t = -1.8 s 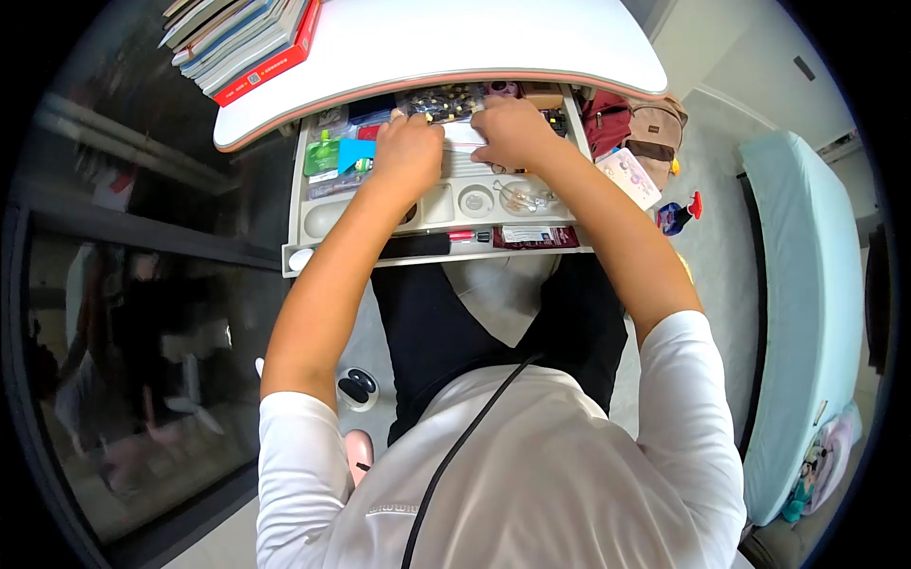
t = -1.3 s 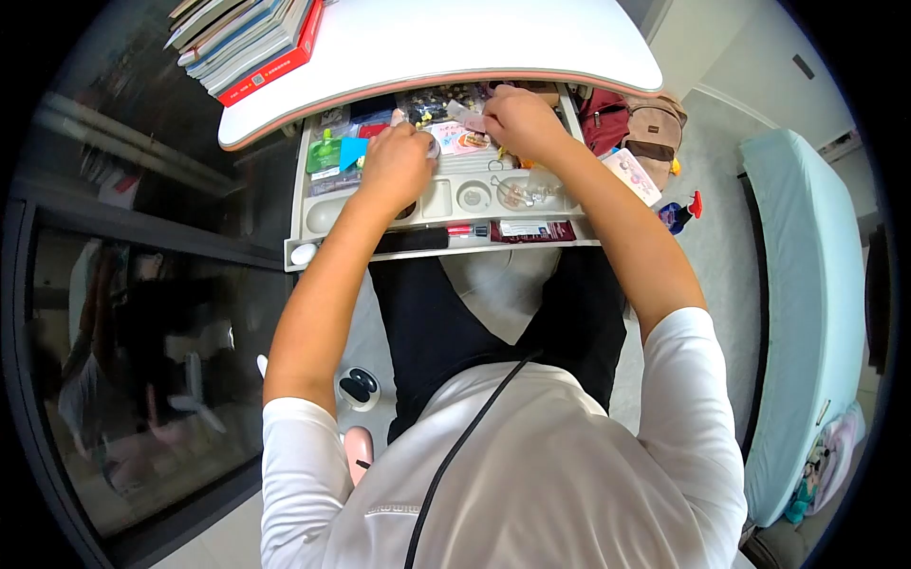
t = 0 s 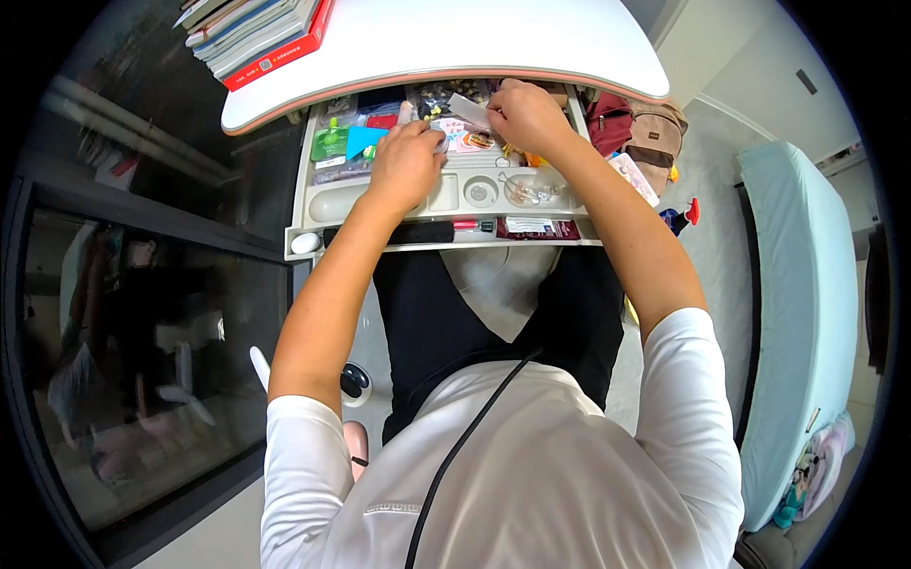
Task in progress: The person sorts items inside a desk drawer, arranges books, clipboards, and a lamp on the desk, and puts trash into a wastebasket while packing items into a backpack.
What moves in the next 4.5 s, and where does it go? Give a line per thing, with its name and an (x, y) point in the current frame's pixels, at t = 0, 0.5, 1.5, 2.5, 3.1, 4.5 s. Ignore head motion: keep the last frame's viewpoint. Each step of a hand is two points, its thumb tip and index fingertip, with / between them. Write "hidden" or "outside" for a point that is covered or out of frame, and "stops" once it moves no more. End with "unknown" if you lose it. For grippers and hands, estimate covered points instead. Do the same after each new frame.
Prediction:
Hello Kitty cutout: hidden hidden hidden (521, 128) (510, 146) (534, 142)
left hand: (440, 157)/(439, 136) (438, 153)/(441, 136) (436, 153)/(440, 135) (464, 141)/(457, 135) (481, 145)/(483, 142) (447, 254)/(443, 202)
right hand: (493, 111)/(497, 112) (493, 113)/(496, 113) (558, 136)/(563, 125) (551, 142)/(550, 130) (535, 157)/(535, 155) (564, 214)/(567, 187)

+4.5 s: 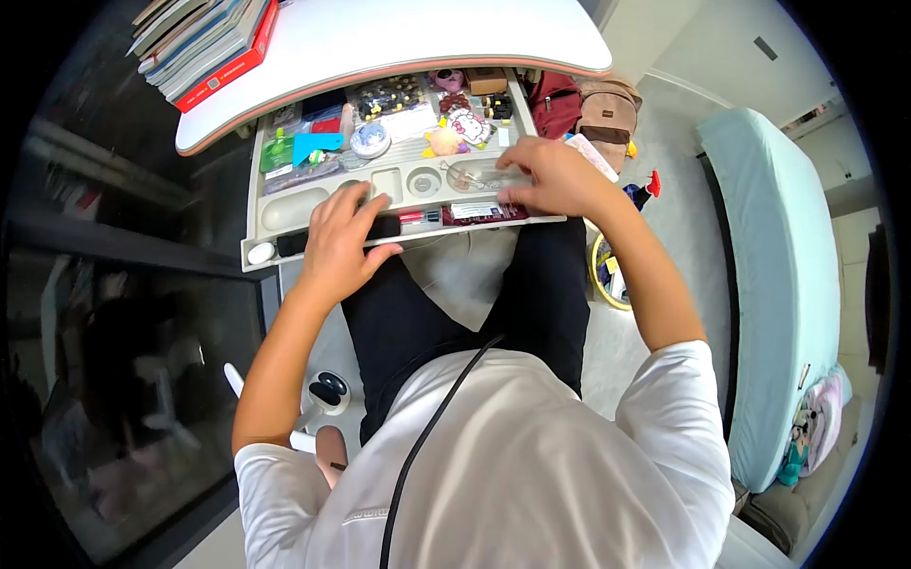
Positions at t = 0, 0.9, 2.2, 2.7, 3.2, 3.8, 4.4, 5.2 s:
white desk drawer with organizer tray: (396, 165) (383, 138) (414, 113) (403, 114) (400, 126) (386, 117) stops
yellow-rimmed wastebasket: (612, 270) (612, 270) (628, 268) (632, 281) (634, 297) (616, 306) stops
left hand: (394, 247)/(384, 197) (366, 187)/(358, 152) (374, 190)/(371, 144) (402, 155)/(383, 118) (389, 168)/(377, 129) (314, 376)/(305, 373) (361, 266)/(349, 250) (301, 373)/(288, 362)
right hand: (507, 194)/(508, 167) (502, 155)/(506, 125) (610, 281)/(610, 280) (605, 305)/(606, 307) (617, 323)/(620, 323) (602, 263)/(606, 254) (626, 296)/(626, 292) (585, 230)/(585, 218)

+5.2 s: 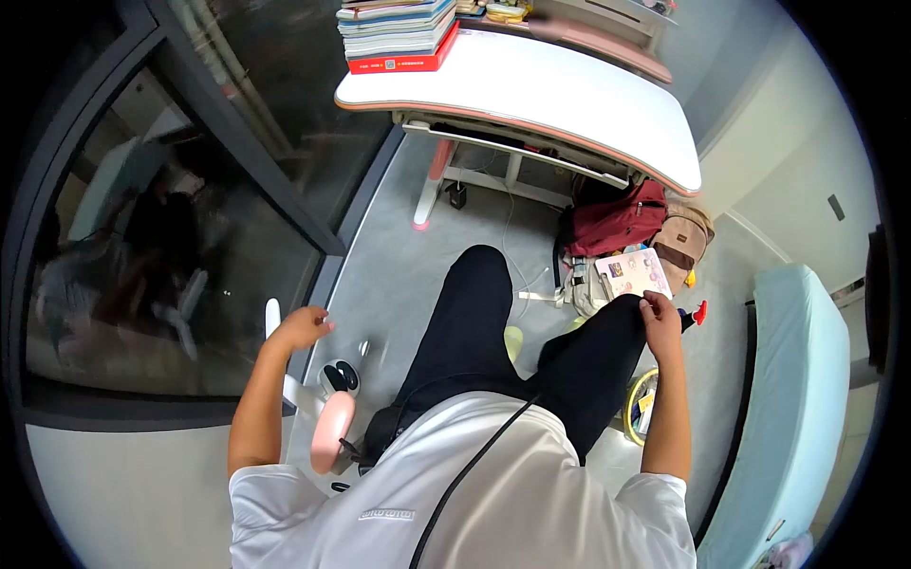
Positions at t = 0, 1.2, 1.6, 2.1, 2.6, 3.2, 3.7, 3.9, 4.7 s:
stack of books and notebooks: (399, 31) (399, 31) (399, 31) (399, 31) (401, 25) (394, 44) (426, 36) (461, 35) (611, 74)
left hand: (332, 327)/(324, 314) (363, 174)/(363, 172) (422, 86)/(412, 80) (395, 98)/(396, 92) (325, 25)/(347, 35) unknown
right hand: (644, 302)/(646, 294) (611, 261)/(614, 238) (551, 98)/(550, 85) (554, 99)/(550, 84) (463, 43)/(470, 57) (452, 38)/(446, 54) (490, 40)/(480, 53) (527, 48)/(516, 60) (647, 118)/(642, 129)

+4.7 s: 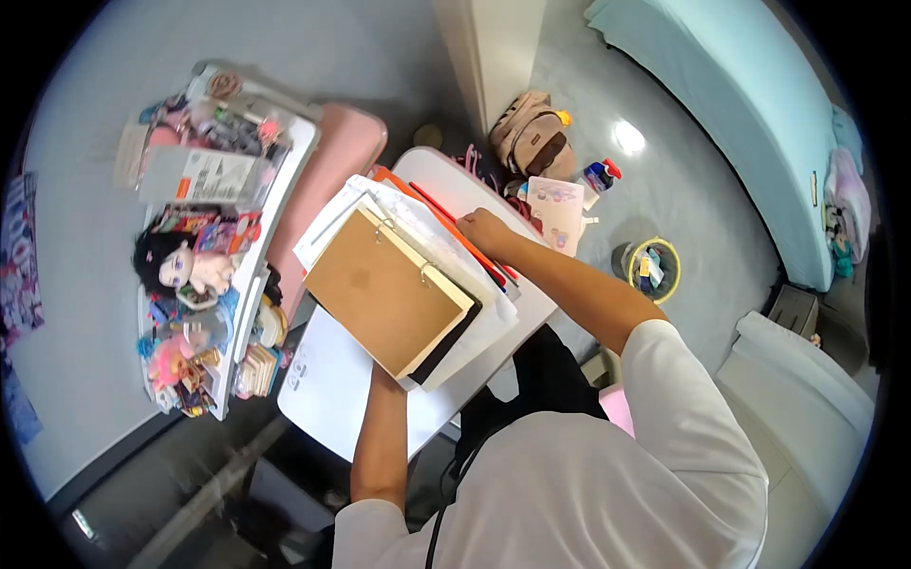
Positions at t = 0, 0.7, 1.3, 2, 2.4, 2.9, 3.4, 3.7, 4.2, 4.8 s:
stack of books and notebooks: (406, 282) (407, 250) (409, 234) (413, 225) stops
white twin-head desk lamp: (507, 412) (507, 412) (507, 412) (507, 412) (507, 412) (507, 412) (506, 424) (502, 432) (479, 459) (365, 508)
right hand: (460, 229)/(466, 233) (461, 200)/(466, 201) (457, 195)/(457, 202) (552, 194)/(549, 195) (431, 375)/(433, 365) (384, 444)/(384, 441) (387, 442)/(385, 442) (452, 475)/(442, 473) (462, 472)/(448, 470) (384, 533)/(362, 522)

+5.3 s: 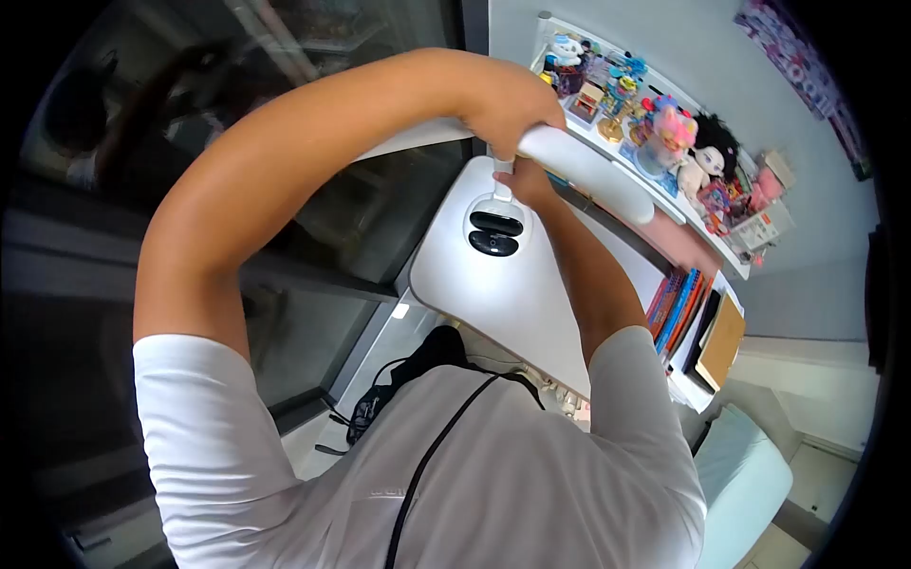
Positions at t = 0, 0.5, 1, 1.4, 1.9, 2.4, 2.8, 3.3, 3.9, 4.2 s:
white twin-head desk lamp: (500, 185) (488, 167) (501, 176) (508, 169) (500, 136) stops
left hand: (500, 146)/(552, 142) (481, 115)/(519, 116) (506, 134)/(559, 119) (521, 154)/(592, 121) (559, 340)/(587, 323) (558, 385)/(557, 359) (568, 405)/(585, 381) (492, 459)/(479, 442) (509, 510)/(500, 507) (516, 471)/(513, 463)
right hand: (493, 175)/(504, 156) (492, 153)/(499, 138) (507, 160)/(520, 147) (518, 232)/(530, 222) (550, 443)/(549, 445) (517, 507)/(511, 507) (549, 518)/(544, 517) (545, 495)/(549, 497) (545, 510)/(543, 512) (557, 489)/(568, 486)

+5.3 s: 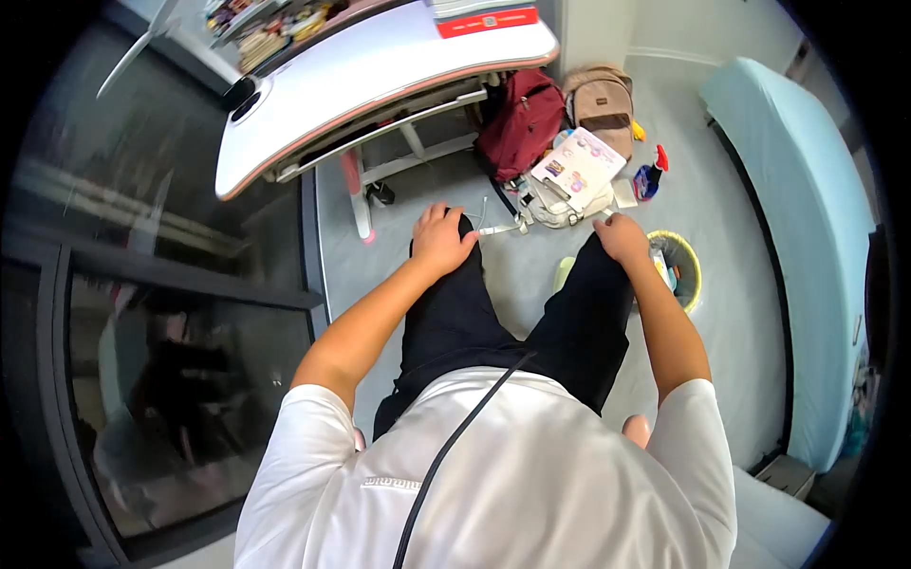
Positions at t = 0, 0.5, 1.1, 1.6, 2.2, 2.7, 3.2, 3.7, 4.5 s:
pink clipboard with stickers: (578, 168) (578, 168) (578, 168) (578, 168) (578, 168) (576, 164) (615, 161) (436, 108) (360, 97)
left hand: (472, 234)/(458, 208) (448, 239)/(431, 211) (482, 247)/(469, 220) (477, 238)/(466, 219) (552, 218)/(542, 207) (565, 206)/(554, 196) (575, 179)/(582, 193) (373, 150)/(387, 146) (315, 140)/(314, 129)
right hand: (597, 223)/(610, 230) (597, 217)/(613, 222) (606, 216)/(621, 222) (633, 235)/(647, 231) (572, 211)/(584, 218) (575, 191)/(575, 196) (663, 190)/(658, 188) (495, 155)/(484, 146) (361, 141)/(366, 158)

